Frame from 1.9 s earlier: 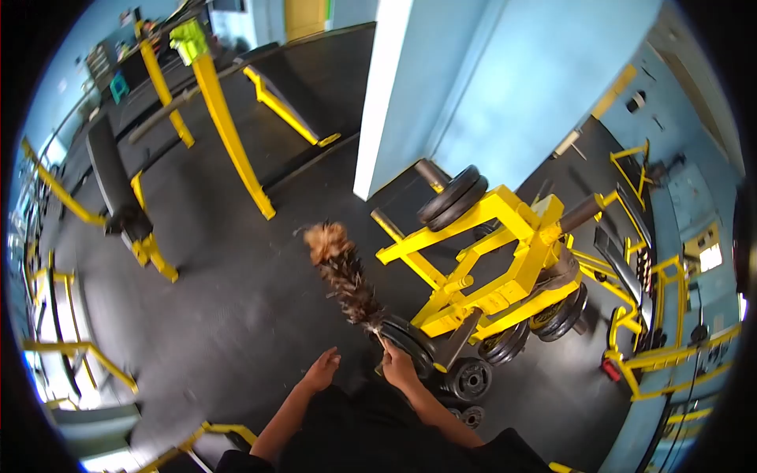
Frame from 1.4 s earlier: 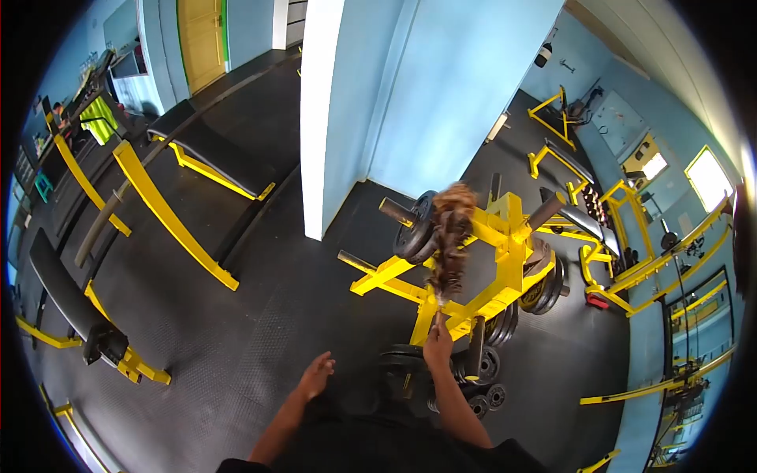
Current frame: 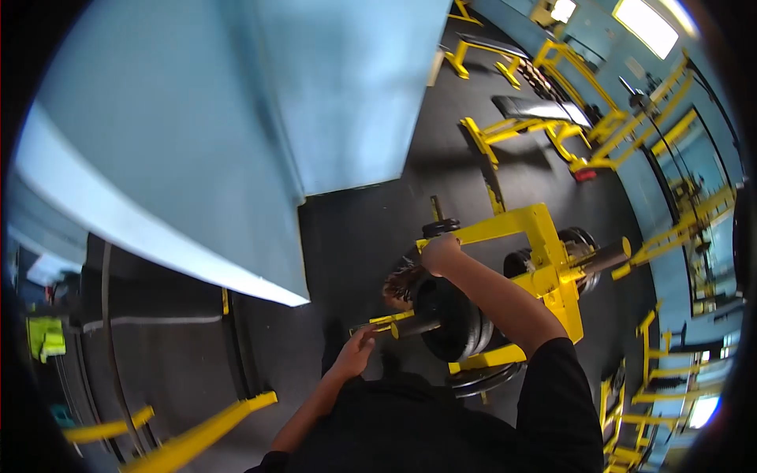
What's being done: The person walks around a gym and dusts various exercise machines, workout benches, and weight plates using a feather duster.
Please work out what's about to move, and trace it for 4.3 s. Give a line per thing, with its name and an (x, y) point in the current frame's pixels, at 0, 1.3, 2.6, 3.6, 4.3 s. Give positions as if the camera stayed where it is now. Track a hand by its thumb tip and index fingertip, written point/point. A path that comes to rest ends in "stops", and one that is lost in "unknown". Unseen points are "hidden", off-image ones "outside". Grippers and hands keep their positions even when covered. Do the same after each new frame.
brown feather duster: (405, 280) (452, 194) (540, 297) outside outside
left hand: (372, 341)/(374, 327) (372, 204)/(375, 203) (475, 283)/(478, 284) (503, 464)/(496, 465) outside
right hand: (439, 270)/(437, 262) (452, 216)/(452, 217) (469, 404)/(496, 379) outside outside

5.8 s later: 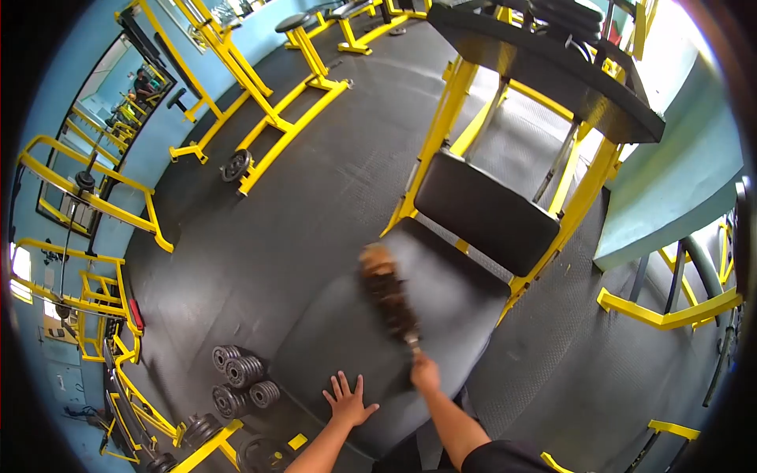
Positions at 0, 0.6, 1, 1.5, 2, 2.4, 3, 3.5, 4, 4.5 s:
brown feather duster: (392, 298) (382, 261) (435, 243) (486, 198) (537, 289) (531, 278) (673, 152) (628, 65) (624, 63) (640, 51)
left hand: (377, 405)/(359, 378) (390, 378)/(378, 358) unknown
right hand: (417, 363)/(416, 357) (405, 314)/(405, 309) (465, 289)/(462, 279) (522, 248)/(521, 239) (561, 345)/(562, 339) (554, 369)/(556, 361) (672, 256)/(672, 243) (669, 145)/(661, 130) (681, 119)/(674, 113) (674, 104)/(669, 101)

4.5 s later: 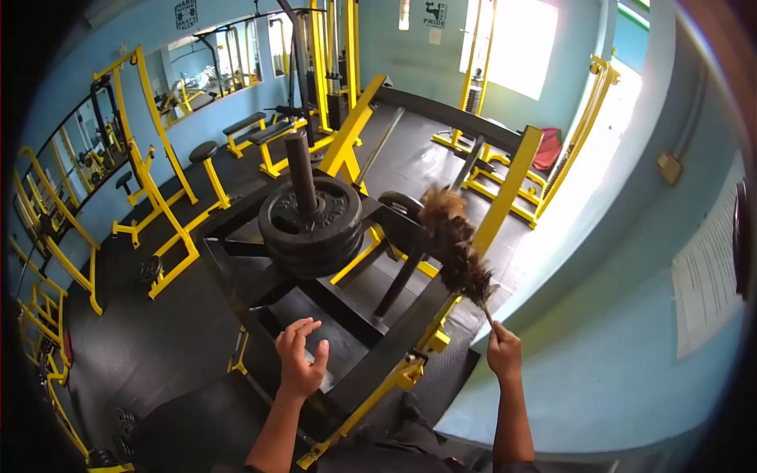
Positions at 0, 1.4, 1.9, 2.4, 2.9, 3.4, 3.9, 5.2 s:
brown feather duster: (458, 248) (303, 177) (411, 201) (348, 184) (285, 250) (398, 284) (325, 175) outside
left hand: (326, 346)/(318, 327) (263, 323)/(243, 314) (260, 323)/(239, 318) (270, 328)/(243, 317) (306, 322)/(303, 304) (306, 327)/(306, 310) (306, 322)/(307, 309) outside
right hand: (492, 333)/(489, 325) (359, 196)/(352, 194) (470, 240)/(465, 242) (439, 223)/(436, 221) (410, 294)/(407, 280) (497, 300)/(506, 303) (401, 204)/(399, 201) outside

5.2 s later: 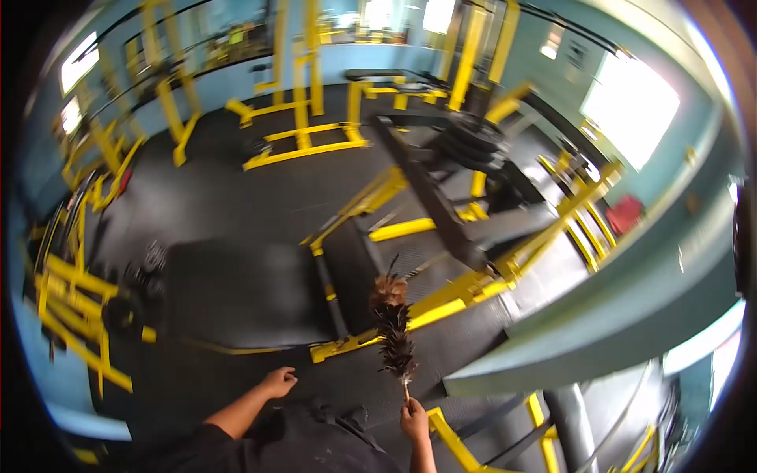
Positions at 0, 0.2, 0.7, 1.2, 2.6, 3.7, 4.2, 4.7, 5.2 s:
brown feather duster: (395, 331) (324, 338) (174, 308) (138, 315) hidden (345, 168) (393, 172) (467, 148) (508, 167)
left hand: (297, 381)/(293, 370) (245, 401)/(241, 394) (194, 465)/(196, 466) (153, 415)/(156, 416) unknown
right hand: (404, 408)/(406, 400) (355, 403)/(358, 398) (199, 365)/(206, 370) (158, 340)/(164, 341) unknown

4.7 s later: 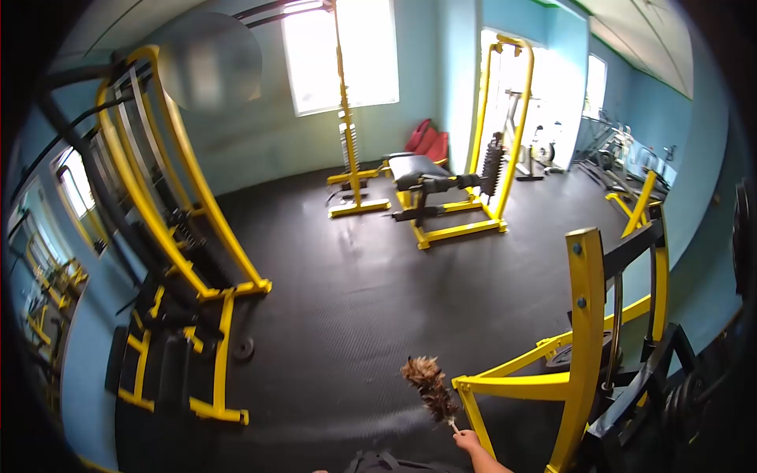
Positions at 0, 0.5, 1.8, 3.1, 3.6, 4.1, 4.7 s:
brown feather duster: (433, 391) (483, 327) (599, 338) (540, 323) (556, 330) (582, 343) (552, 236)
left hand: (331, 459)/(330, 455) (371, 317)/(369, 314) (508, 268)/(508, 271) (518, 273)/(519, 278) (509, 255)/(510, 258) (511, 268)/(513, 271) (497, 243)/(497, 244)
right hand: (450, 431)/(454, 432) (476, 376)/(475, 379) (578, 358)/(584, 361) (517, 318)/(514, 325) (526, 335)/(531, 340) (554, 352)/(561, 356) (559, 259)/(561, 262)

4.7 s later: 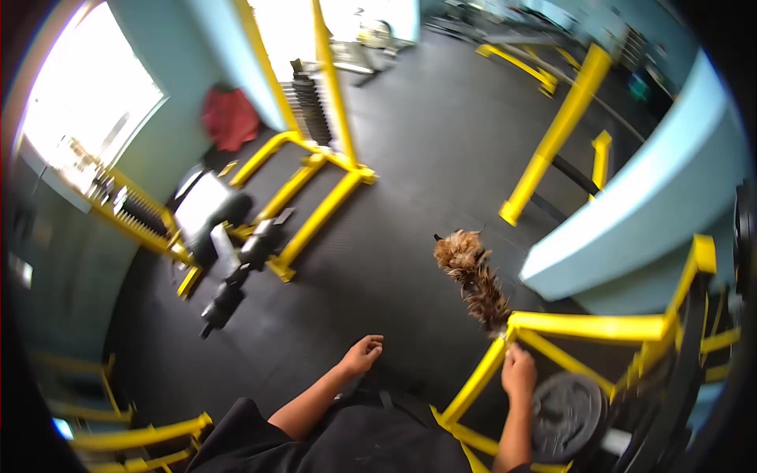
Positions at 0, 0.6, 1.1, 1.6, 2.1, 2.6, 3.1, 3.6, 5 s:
brown feather duster: (478, 285) (224, 291) (204, 258) (195, 232) (161, 267) (174, 240) (185, 203) (194, 179) (174, 174)
left hand: (380, 348)/(380, 338) (202, 298)/(196, 292) (209, 295)/(211, 297) (184, 319)/(183, 314) (144, 346)/(148, 353) (138, 305)/(139, 303) (142, 257)/(143, 255) (179, 211)/(181, 211) (185, 204)/(186, 207)
right hand: (507, 356)/(510, 350) (294, 306)/(290, 300) (246, 265)/(248, 262) (221, 251)/(227, 249) (179, 294)/(185, 294) (187, 269)/(192, 270) (196, 228)/(200, 231) (189, 207)/(194, 209) (184, 171)/(186, 171)

